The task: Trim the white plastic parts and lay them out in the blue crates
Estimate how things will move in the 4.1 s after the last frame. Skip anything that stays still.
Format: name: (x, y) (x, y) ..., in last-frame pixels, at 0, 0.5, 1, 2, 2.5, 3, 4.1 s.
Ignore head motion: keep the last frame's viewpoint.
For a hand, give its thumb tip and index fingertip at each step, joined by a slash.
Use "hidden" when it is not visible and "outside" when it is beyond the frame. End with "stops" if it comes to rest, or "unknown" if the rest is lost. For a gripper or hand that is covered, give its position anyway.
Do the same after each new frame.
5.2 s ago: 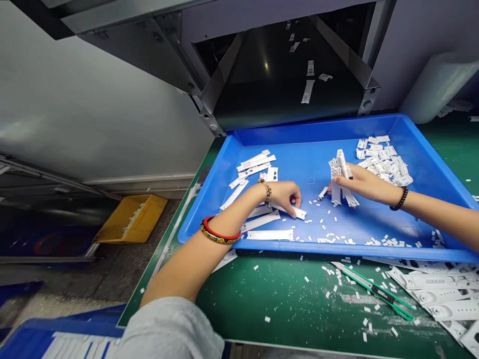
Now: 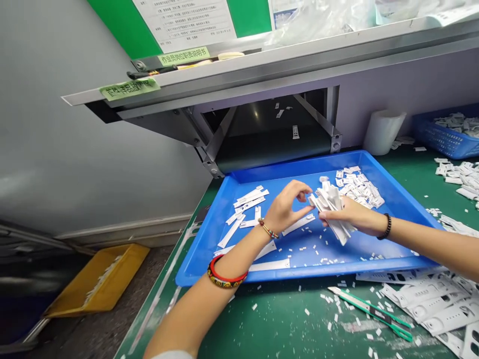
bunch of white plastic strips: (332, 207) (335, 210) (335, 205) (336, 201) (331, 205) (341, 200) (339, 187)
white plastic strip: (299, 224) (299, 224) (299, 224) (303, 211) (313, 209) hidden hidden
left hand: (313, 203)/(312, 195) (319, 255)/(297, 259) (289, 220)/(281, 234) (305, 218)/(304, 214) (319, 222)/(323, 215) (290, 184)/(297, 193) (300, 175)/(297, 185)
right hand: (317, 216)/(318, 215) (320, 224)/(325, 223) (319, 211)/(327, 211) (321, 204)/(325, 201) (317, 212)/(322, 206) (323, 206)/(332, 206) (329, 183)/(329, 182)

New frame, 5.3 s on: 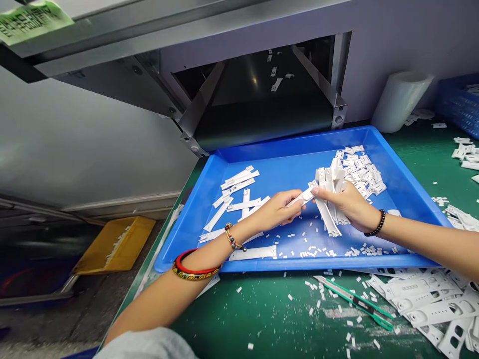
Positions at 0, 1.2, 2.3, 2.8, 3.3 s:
bunch of white plastic strips: (329, 193) (325, 199) outside outside (333, 344)
left hand: (309, 201)/(303, 212) (303, 209)/(296, 217) (299, 183)/(301, 185) outside outside/(315, 282)
right hand: (307, 193)/(316, 193) (303, 206)/(312, 197) outside outside (306, 334)/(298, 305)

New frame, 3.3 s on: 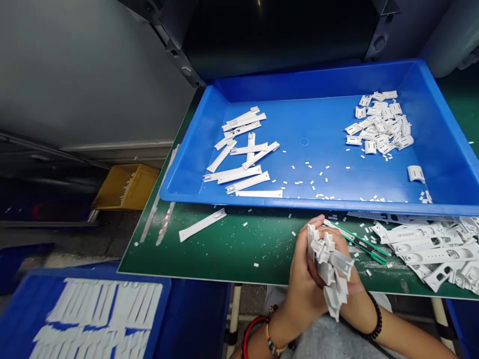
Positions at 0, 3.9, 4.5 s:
bunch of white plastic strips: (330, 267) hidden (273, 250)
green utility knife: (359, 242) (346, 235) (325, 258)
right hand: (304, 260)/(298, 239) (345, 245)/(345, 235) (335, 269)/(318, 258)

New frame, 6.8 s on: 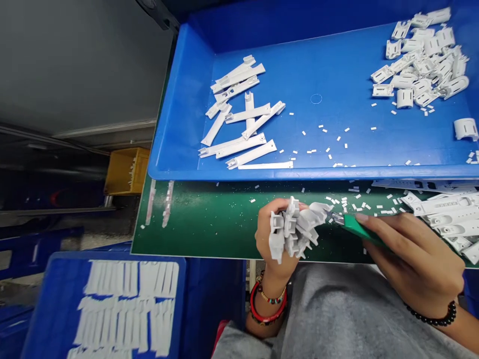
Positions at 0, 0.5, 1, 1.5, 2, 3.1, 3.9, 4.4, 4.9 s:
bunch of white plastic strips: (294, 229) (243, 225) (275, 246) (310, 267) (313, 270) (310, 273) (315, 274) (258, 294) (250, 284)
green utility knife: (361, 228) (364, 224) (366, 220) (357, 235) (361, 236) (380, 216) (355, 232) (365, 219) (320, 213)
white plastic strip: hidden hidden hidden (322, 227) (323, 232) (323, 235) (326, 235) (320, 233) (265, 196)
left hand: (306, 212)/(299, 212) (231, 228)/(234, 215) (298, 244)/(289, 228) (318, 242)/(319, 231) (322, 243)/(320, 234) (319, 245)/(317, 240) (322, 253)/(322, 239) (300, 283)/(289, 266) (274, 252)/(272, 248)

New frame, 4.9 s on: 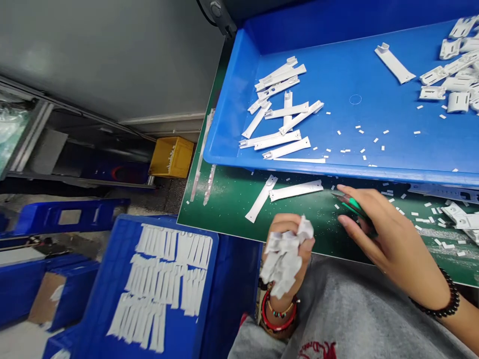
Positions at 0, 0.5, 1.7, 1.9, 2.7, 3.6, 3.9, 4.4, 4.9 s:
bunch of white plastic strips: (285, 258) (339, 252) (346, 264) (349, 265) (346, 253) (312, 250) (300, 255) (331, 244) (347, 248)
green utility knife: (355, 207) (393, 232) (404, 223) (398, 232) (392, 244) (364, 222) (366, 224) (406, 230) (392, 229)
white plastic strip: hidden (351, 220) (356, 230) (358, 230) (349, 221) (332, 227) (290, 205) stops
left hand: (309, 235)/(305, 232) (350, 228)/(348, 223) (352, 228)/(350, 234) (355, 234)/(354, 236) (344, 227)/(343, 224) (340, 228)/(329, 224) (322, 224)/(314, 227) (344, 221)/(344, 220) (351, 224)/(350, 220)
right hand: (344, 219)/(336, 186) (391, 242)/(371, 214) (406, 223)/(388, 229) (380, 237)/(391, 246) (377, 243)/(390, 258) (358, 227)/(352, 233) (358, 226)/(349, 232) (396, 236)/(384, 208) (401, 249)/(378, 227)

